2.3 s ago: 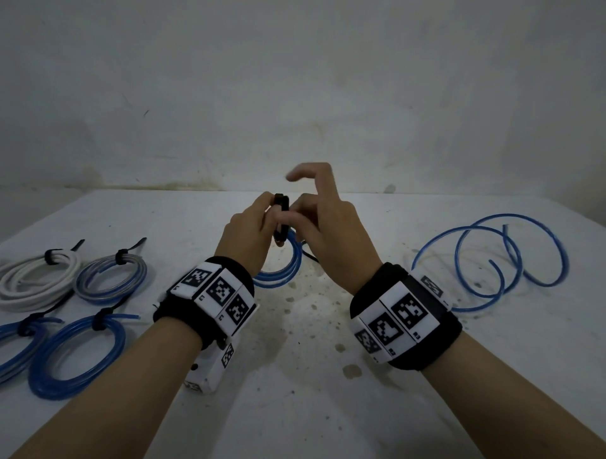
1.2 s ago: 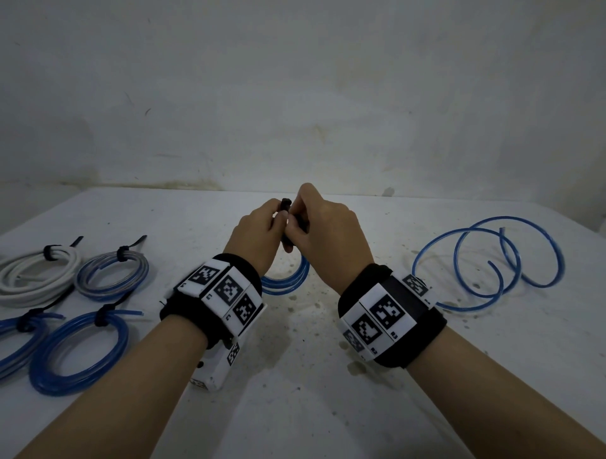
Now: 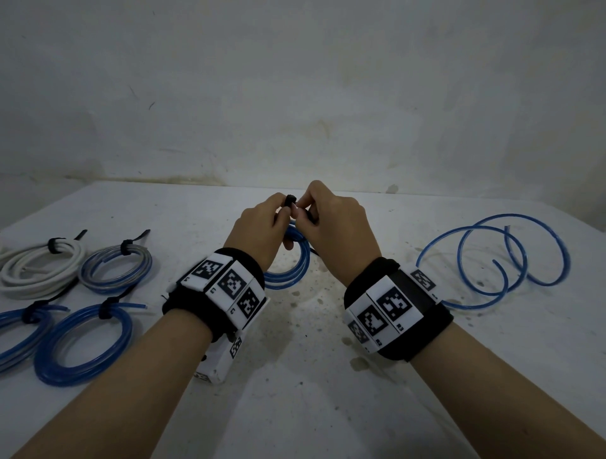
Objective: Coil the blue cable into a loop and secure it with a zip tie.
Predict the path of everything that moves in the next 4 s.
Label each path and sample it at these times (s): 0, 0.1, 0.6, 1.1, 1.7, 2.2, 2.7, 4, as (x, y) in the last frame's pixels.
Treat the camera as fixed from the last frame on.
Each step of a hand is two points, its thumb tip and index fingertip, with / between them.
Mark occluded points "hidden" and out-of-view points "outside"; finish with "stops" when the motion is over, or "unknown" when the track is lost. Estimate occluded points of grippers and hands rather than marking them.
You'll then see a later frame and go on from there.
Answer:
blue coiled cable: (287, 262) (286, 262) (287, 261) (290, 257) (292, 257) (287, 257) (264, 267) (203, 207)
black zip tie: (290, 205) (289, 204) (292, 205) (293, 200) (298, 200) (295, 200) (272, 192) (196, 157)
left hand: (284, 203)/(295, 210) (283, 202)/(294, 208) (286, 203)/(297, 213) (288, 200)/(301, 209) (292, 203)/(305, 218) (282, 194)/(307, 197) (296, 245)/(275, 232) (193, 153)/(184, 154)
right hand: (296, 204)/(301, 205) (296, 204)/(299, 204) (297, 203)/(301, 203) (296, 203)/(303, 200) (301, 202)/(309, 208) (288, 176)/(292, 196) (264, 159)/(271, 172) (193, 180)/(202, 190)

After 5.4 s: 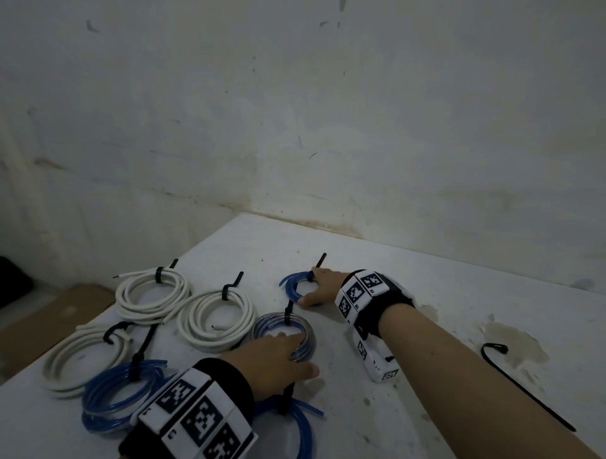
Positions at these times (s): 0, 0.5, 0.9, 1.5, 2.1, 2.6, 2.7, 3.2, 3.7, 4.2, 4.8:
black zip tie: (315, 268) (308, 265) (304, 259) stops
left hand: (323, 363)/(315, 331) (318, 361)/(311, 341) (331, 345)/(317, 323) outside outside outside outside outside outside (556, 109)/outside outside
right hand: (298, 299)/(313, 269) (292, 298)/(308, 257) (357, 310)/(356, 278) outside outside outside outside outside outside outside outside

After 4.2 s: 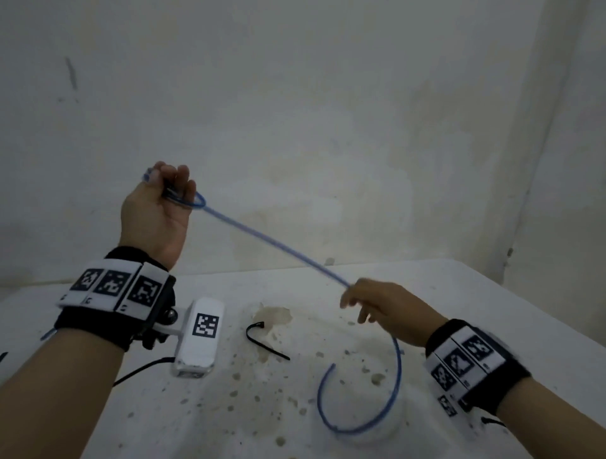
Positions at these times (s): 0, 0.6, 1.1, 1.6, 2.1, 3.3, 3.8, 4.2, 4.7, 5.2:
blue cable: (279, 246) (243, 225) (245, 226) (229, 305) (242, 322) (208, 324) (209, 286) (181, 304) (201, 347) (207, 354)
left hand: (154, 173)/(158, 170) (268, 290)/(277, 299) (159, 226)/(179, 232) (137, 212)/(137, 219) (199, 302)/(234, 352) (197, 298)/(207, 322) (170, 250)/(176, 282) (180, 315)/(183, 329) (140, 300)/(137, 367) (176, 312)/(179, 345)
right hand: (359, 296)/(343, 303) (241, 223)/(245, 180) (338, 215)/(339, 218) (283, 368)/(272, 392) (239, 187)/(267, 143) (208, 334)/(181, 334) (212, 347)/(171, 333) (123, 360)/(136, 348) (155, 339)/(141, 301) (184, 338)/(191, 324)

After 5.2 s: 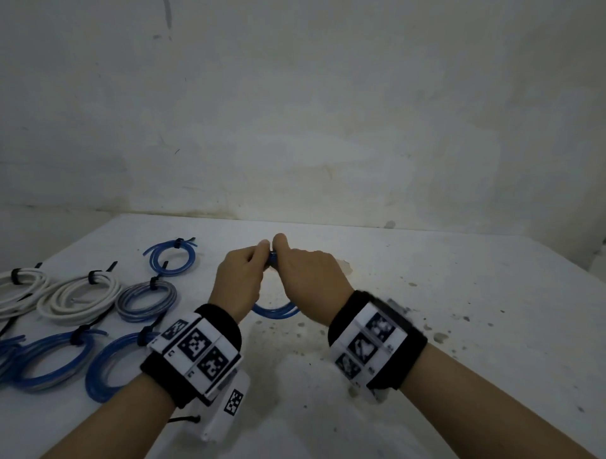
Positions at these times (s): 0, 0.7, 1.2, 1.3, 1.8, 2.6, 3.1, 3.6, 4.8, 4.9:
blue cable: (275, 289) (240, 267) (253, 269) (253, 269) (257, 280) (265, 296) (264, 298) (265, 299) (264, 293) (262, 293)
black zip tie: hidden (283, 263) (269, 288) (273, 270) (257, 241) (268, 249) (265, 250) (272, 254) (268, 240) (265, 232)
left hand: (264, 242)/(267, 271) (231, 227)/(227, 252) (244, 231)/(243, 256) (244, 232)/(245, 252) (253, 235)/(261, 243) (262, 245)/(270, 259) (261, 249)/(269, 264) (268, 250)/(270, 265) (262, 242)/(269, 265) (263, 245)/(262, 274)
right hand: (271, 266)/(275, 255) (301, 256)/(305, 259) (275, 264)/(279, 267) (276, 255)/(278, 259) (268, 260)/(271, 260) (272, 245)/(279, 250) (270, 249)/(277, 253) (272, 249)/(278, 250) (268, 214)/(277, 225) (264, 204)/(272, 214)

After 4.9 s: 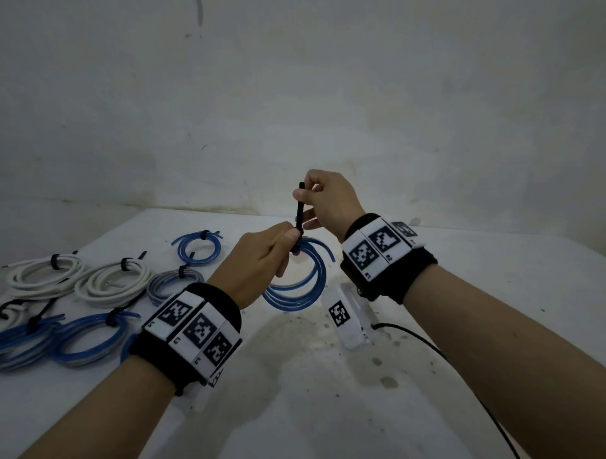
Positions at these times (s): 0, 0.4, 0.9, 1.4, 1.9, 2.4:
blue cable: (296, 275) (264, 277) (238, 278) (145, 227) (126, 225) (155, 228)
black zip tie: (299, 214) (271, 212) (245, 217) (132, 194) (134, 179) (158, 214)
left hand: (297, 226)/(295, 256) (277, 246)/(274, 218) (250, 245)/(246, 232) (137, 195)/(126, 190) (113, 197)/(111, 205) (165, 240)/(145, 215)
right hand: (295, 189)/(305, 198) (269, 185)/(275, 195) (239, 194)/(241, 204) (158, 206)/(143, 188) (120, 193)/(120, 197) (157, 212)/(160, 220)

